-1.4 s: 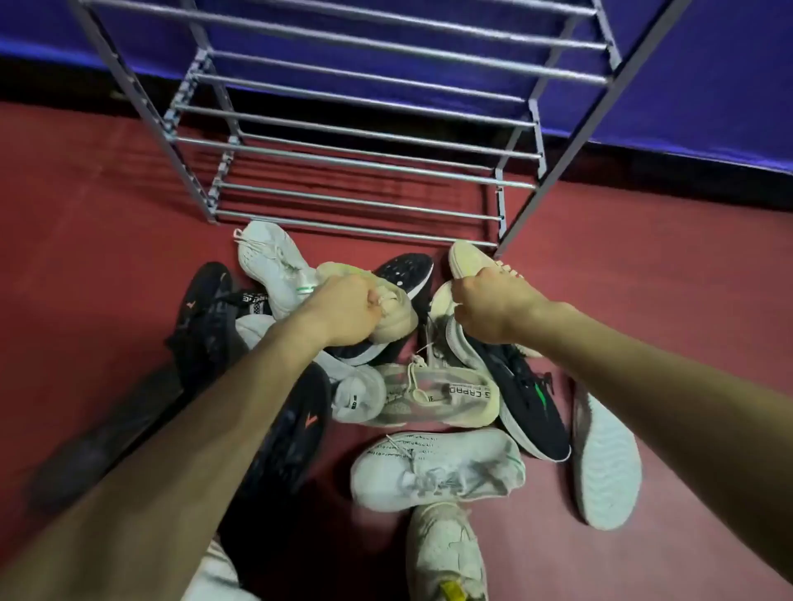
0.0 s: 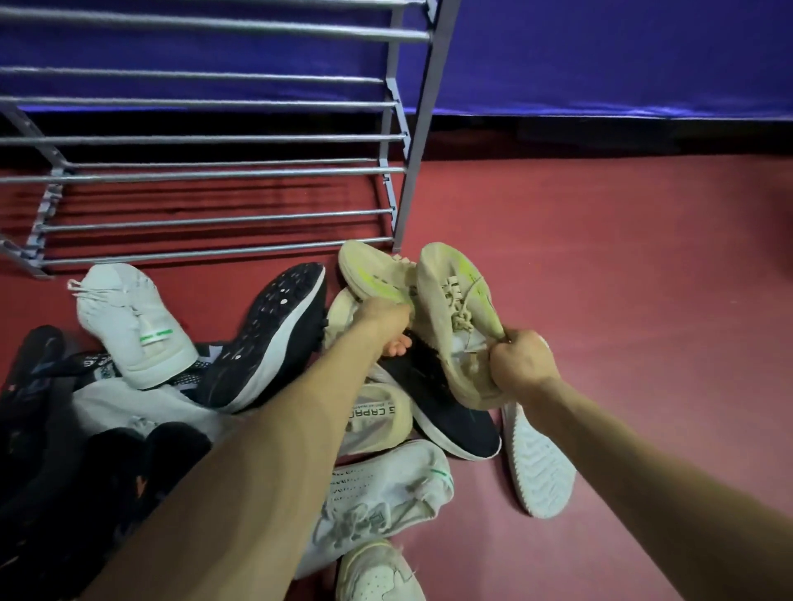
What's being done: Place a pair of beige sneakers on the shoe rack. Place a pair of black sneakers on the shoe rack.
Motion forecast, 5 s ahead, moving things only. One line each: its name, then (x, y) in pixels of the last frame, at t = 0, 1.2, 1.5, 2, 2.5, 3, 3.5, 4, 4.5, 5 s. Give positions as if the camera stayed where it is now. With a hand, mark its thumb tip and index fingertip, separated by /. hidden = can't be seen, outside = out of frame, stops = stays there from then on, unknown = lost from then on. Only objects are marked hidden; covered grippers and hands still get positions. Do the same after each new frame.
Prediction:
beige sneaker with lime accents: (461, 325) (474, 337) (401, 291) (326, 211) (341, 191) (346, 191) stops
beige sneaker with lime accents: (378, 279) (379, 270) (311, 229) (257, 188) (285, 202) (299, 189) stops
black sneaker with green accents: (444, 406) (444, 406) (444, 406) (444, 406) (444, 406) (444, 406) (444, 406) (428, 382) (394, 351) (284, 294)
left hand: (403, 310)/(402, 327) (392, 291)/(383, 303) (298, 245)/(294, 255) (235, 198)/(244, 205) (268, 206)/(259, 217) (293, 233)/(274, 209) (293, 269)/(299, 275) (396, 354)/(386, 330) (364, 318)/(350, 310) (207, 296)/(203, 305)
right hand: (502, 349)/(479, 343) (518, 368)/(506, 348) (444, 302)/(430, 294) (356, 229)/(348, 209) (343, 206)/(360, 208) (358, 234)/(347, 212) (377, 271)/(368, 254) (466, 342)/(461, 330) (484, 379)/(475, 372) (357, 345)/(346, 337)

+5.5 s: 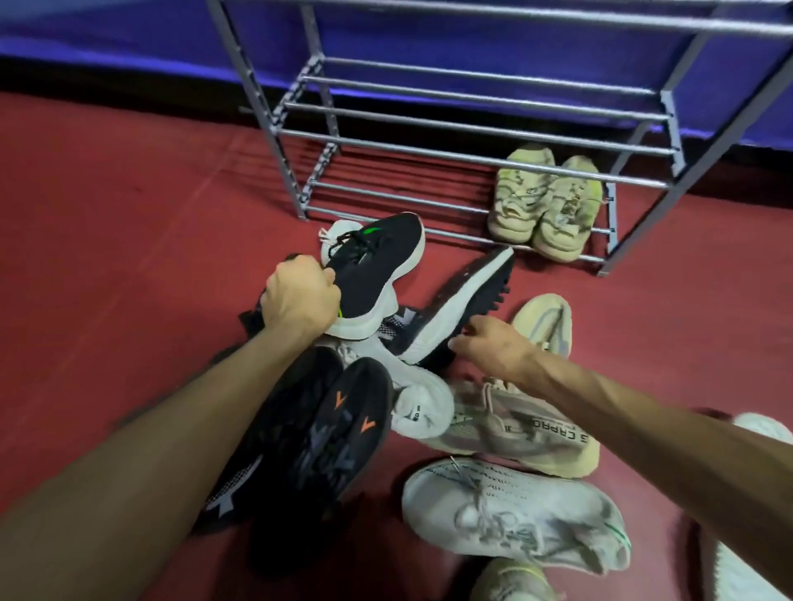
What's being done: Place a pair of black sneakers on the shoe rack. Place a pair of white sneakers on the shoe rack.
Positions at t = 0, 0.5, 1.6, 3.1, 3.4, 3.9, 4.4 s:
black sneaker with green accents: (369, 270) (375, 282) (395, 262) (398, 186) (424, 182) (423, 183) (418, 189)
black sneaker with green accents: (458, 307) (427, 272) (456, 299) (450, 193) (467, 192) (468, 190) (469, 201)
left hand: (324, 270)/(313, 283) (362, 303)/(345, 327) (374, 281)/(351, 321) (382, 210)/(377, 222) (405, 200)/(402, 213) (418, 196)/(407, 213) (363, 250)/(363, 263)
right hand: (453, 343)/(456, 346) (430, 315)/(432, 320) (497, 302)/(496, 320) (477, 196)/(483, 203) (495, 206)/(505, 206) (475, 231)/(483, 223) (464, 286)/(448, 287)

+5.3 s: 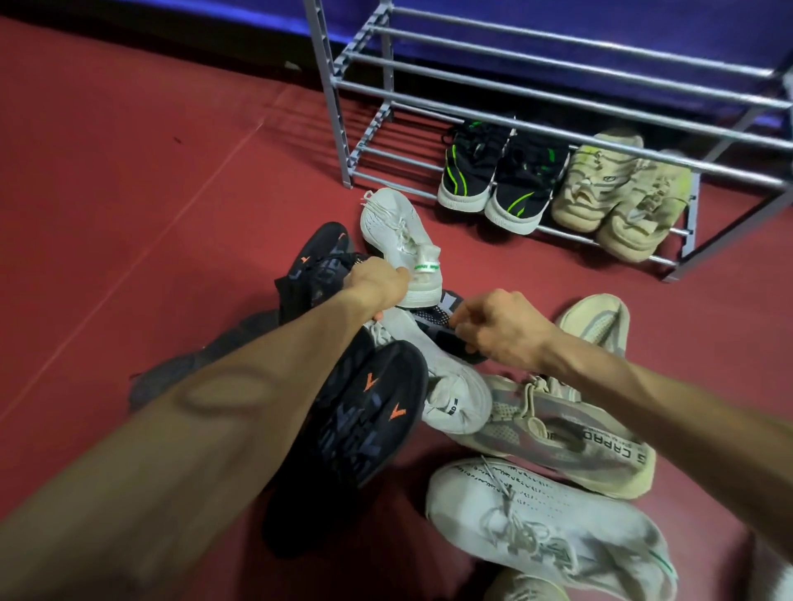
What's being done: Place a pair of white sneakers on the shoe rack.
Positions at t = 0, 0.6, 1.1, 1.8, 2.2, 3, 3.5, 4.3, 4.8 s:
white sneaker with green heel stripe: (401, 245) (526, 320) (626, 365) (651, 387) (656, 367) (647, 239) (622, 151) (657, 88) (645, 97)
white sneaker with green heel stripe: (549, 530) (549, 530) (549, 530) (539, 529) (662, 521) (719, 315) (677, 229) (756, 88) (740, 110)
left hand: (400, 270)/(386, 293) (504, 336)/(476, 370) (578, 352)/(546, 372) (592, 362)/(564, 382) (607, 347)/(577, 367) (602, 250)/(571, 281) (570, 163)/(546, 204) (626, 73)/(599, 71) (640, 186)/(621, 197)
right hand: (465, 326)/(452, 329) (540, 327)/(552, 351) (630, 397)/(632, 410) (612, 514)/(622, 505) (721, 459)/(733, 461) outside (761, 287)/(741, 299) (746, 151)/(767, 137) (713, 281)/(719, 256)

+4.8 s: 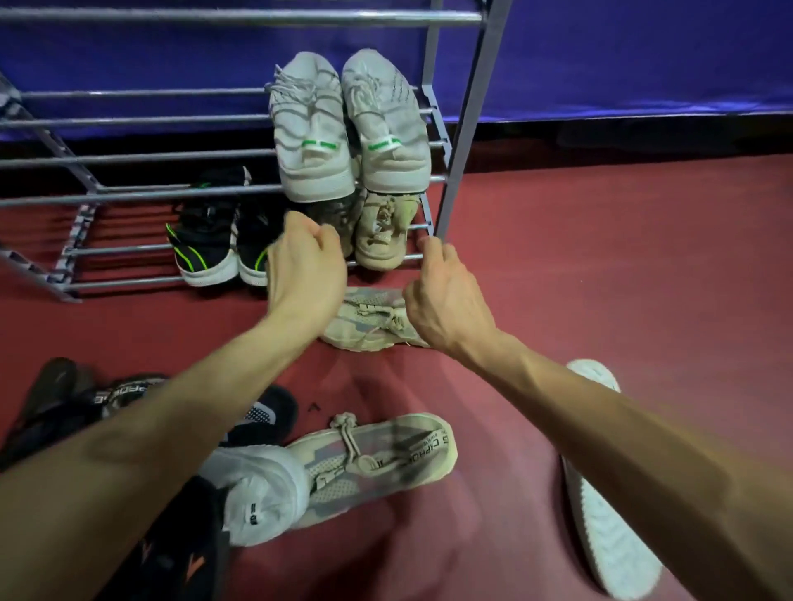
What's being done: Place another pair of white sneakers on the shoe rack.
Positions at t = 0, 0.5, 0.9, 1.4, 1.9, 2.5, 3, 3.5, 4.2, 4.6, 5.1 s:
white sneaker with black heel label: (610, 502) (610, 502) (597, 469) (361, 393) (256, 408) (332, 382) (358, 372) (264, 321) (144, 105) (175, 124) (200, 106)
white sneaker with black heel label: (248, 489) (248, 489) (248, 489) (248, 489) (184, 492) (225, 432) (258, 399) (119, 336) (32, 152) (65, 146) (114, 123)
left hand: (318, 221)/(317, 232) (506, 376)/(495, 390) (509, 375)/(501, 382) (305, 355)/(308, 366) (144, 461)/(172, 416) (259, 340)/(281, 309) (259, 408)/(252, 449) (145, 373)/(151, 408) (19, 152)/(31, 187) (56, 223)/(46, 178) (69, 140)/(73, 125)
right hand: (420, 277)/(419, 253) (545, 409)/(548, 389) (562, 432)/(580, 435) (407, 390)/(402, 378) (318, 400)/(276, 389) (358, 363)/(363, 329) (374, 363)/(390, 362) (299, 317)/(314, 334) (183, 143)/(205, 112) (193, 214)/(190, 175) (214, 174)/(207, 164)

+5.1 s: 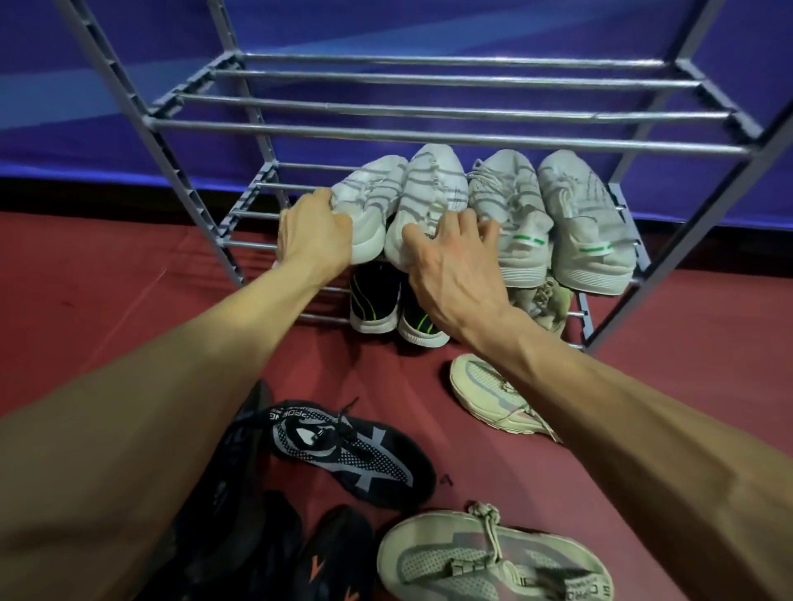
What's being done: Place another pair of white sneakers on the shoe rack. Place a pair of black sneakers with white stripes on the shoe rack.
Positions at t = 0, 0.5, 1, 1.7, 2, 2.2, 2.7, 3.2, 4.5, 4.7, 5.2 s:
white sneaker with black heel label: (430, 198) (430, 204) (426, 206) (417, 228) stops
black sneaker with white stripes: (352, 452) (352, 452) (352, 452) (352, 452) (353, 457) (356, 473) (345, 470) (220, 525) (120, 571) (90, 528) (239, 472)
black sneaker with white stripes: hidden hidden hidden hidden outside outside outside outside outside outside (321, 521)
left hand: (334, 216)/(333, 202) (363, 248)/(333, 232) (362, 247)/(338, 239) (323, 438)/(346, 405) (316, 446)/(320, 410) (302, 436)/(311, 395) (309, 431)/(293, 435) (185, 498)/(174, 520) (97, 586)/(97, 600) (64, 529)/(70, 550) (209, 485)/(216, 492)
right hand: (433, 256)/(428, 247) (433, 264)/(423, 255) (420, 258)/(408, 245) (433, 452)/(427, 429) (401, 537)/(388, 521) (397, 560)/(391, 545) (408, 565)/(403, 551) (312, 583)/(293, 580) outside outside (355, 443)/(365, 439)

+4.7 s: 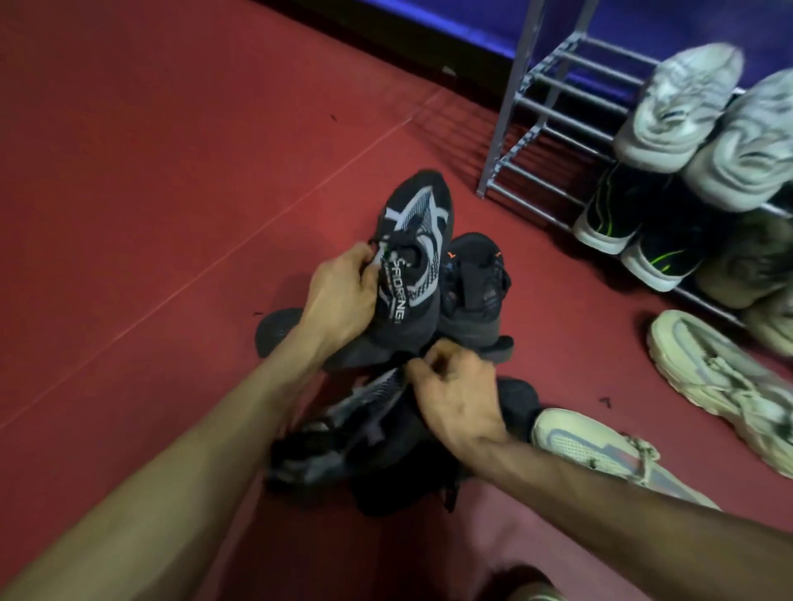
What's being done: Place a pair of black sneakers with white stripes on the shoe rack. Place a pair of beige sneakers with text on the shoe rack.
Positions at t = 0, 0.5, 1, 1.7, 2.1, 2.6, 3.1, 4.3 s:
black sneaker with white stripes: (409, 260) (496, 284) (497, 298) outside outside outside outside outside
black sneaker with white stripes: (347, 434) (526, 357) (528, 365) outside outside outside outside outside
beige sneaker with text label: (613, 459) (613, 459) (613, 459) (613, 459) (613, 459) (613, 459) (613, 459) (734, 539)
left hand: (375, 257)/(373, 272) (458, 285)/(458, 294) (461, 298)/(468, 301) outside outside outside outside (775, 414)/(749, 422)
right hand: (412, 358)/(424, 378) (573, 320)/(566, 326) (540, 356)/(546, 333) outside outside outside outside (782, 525)/(791, 563)

